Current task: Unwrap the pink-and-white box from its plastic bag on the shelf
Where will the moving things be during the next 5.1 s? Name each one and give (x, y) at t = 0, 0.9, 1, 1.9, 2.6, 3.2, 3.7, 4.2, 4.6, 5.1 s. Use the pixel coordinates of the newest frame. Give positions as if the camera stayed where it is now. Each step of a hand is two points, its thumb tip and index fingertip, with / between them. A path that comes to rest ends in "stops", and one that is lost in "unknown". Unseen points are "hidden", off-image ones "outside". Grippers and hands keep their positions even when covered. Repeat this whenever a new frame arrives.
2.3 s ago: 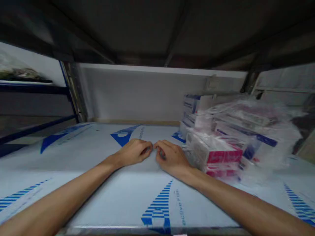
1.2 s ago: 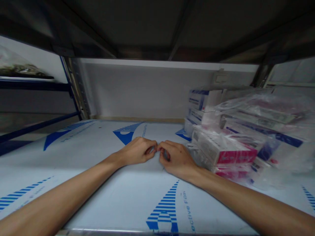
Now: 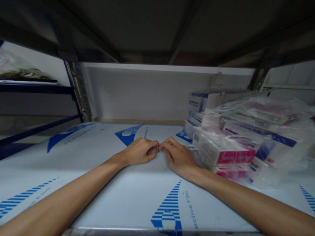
pink-and-white box: (222, 148) (217, 149) (215, 149) (164, 160) (165, 160) (165, 163) (165, 164) (165, 166) stops
clear plastic bag: (221, 145) (216, 145) (214, 145) (163, 158) (163, 159) (162, 162) (164, 161) (162, 161) (159, 163) (156, 171)
left hand: (155, 151)/(156, 154) (157, 152)/(156, 155) (156, 152)/(156, 155) (155, 144)/(162, 136) (156, 146)/(155, 143) (159, 152)/(166, 141) (161, 149)/(157, 146) (148, 143)/(159, 139) (150, 132)/(156, 139) (149, 167)/(154, 156)
right hand: (168, 151)/(159, 151) (217, 135)/(220, 139) (216, 133)/(216, 138) (162, 141)/(159, 144) (165, 146)/(165, 145) (167, 148)/(166, 147) (170, 151)/(173, 152) (178, 143)/(172, 135) (181, 150)/(183, 150) (171, 170)/(168, 157)

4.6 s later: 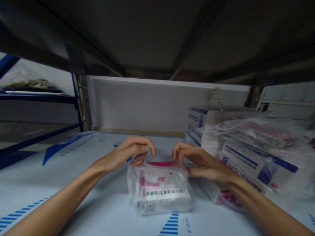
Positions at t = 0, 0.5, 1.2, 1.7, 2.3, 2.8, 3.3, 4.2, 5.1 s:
pink-and-white box: (163, 187) (163, 187) (162, 187) (160, 186) (160, 188) (162, 186) (160, 185) (168, 178) (173, 153)
clear plastic bag: (159, 187) (156, 193) (148, 201) (153, 196) (152, 192) (156, 198) (156, 200) (161, 197) (161, 186)
left hand: (151, 152)/(156, 158) (148, 189)/(154, 175) (145, 195)/(154, 169) (146, 177)/(161, 159) (132, 163)/(135, 168) (125, 213)/(157, 164) (128, 202)/(148, 166) (151, 191)/(160, 162) (144, 176)/(156, 148)
right hand: (182, 171)/(184, 171) (172, 193)/(169, 177) (171, 202)/(167, 193) (179, 196)/(168, 199) (169, 197)/(176, 199) (180, 195)/(169, 179) (176, 208)/(164, 158) (170, 164)/(172, 162) (178, 153)/(178, 147)

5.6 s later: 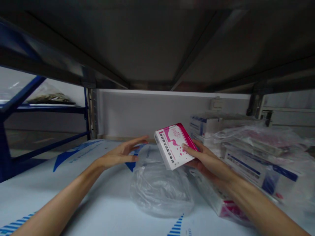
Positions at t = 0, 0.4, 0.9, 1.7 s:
pink-and-white box: (176, 146) (169, 152) (162, 158) (81, 164)
left hand: (141, 161)/(148, 137) (162, 177)/(159, 137) (153, 159)/(156, 144) (72, 166)/(83, 154)
right hand: (182, 145)/(180, 140) (176, 152)/(174, 140) (174, 167)/(171, 147) (98, 162)/(90, 157)

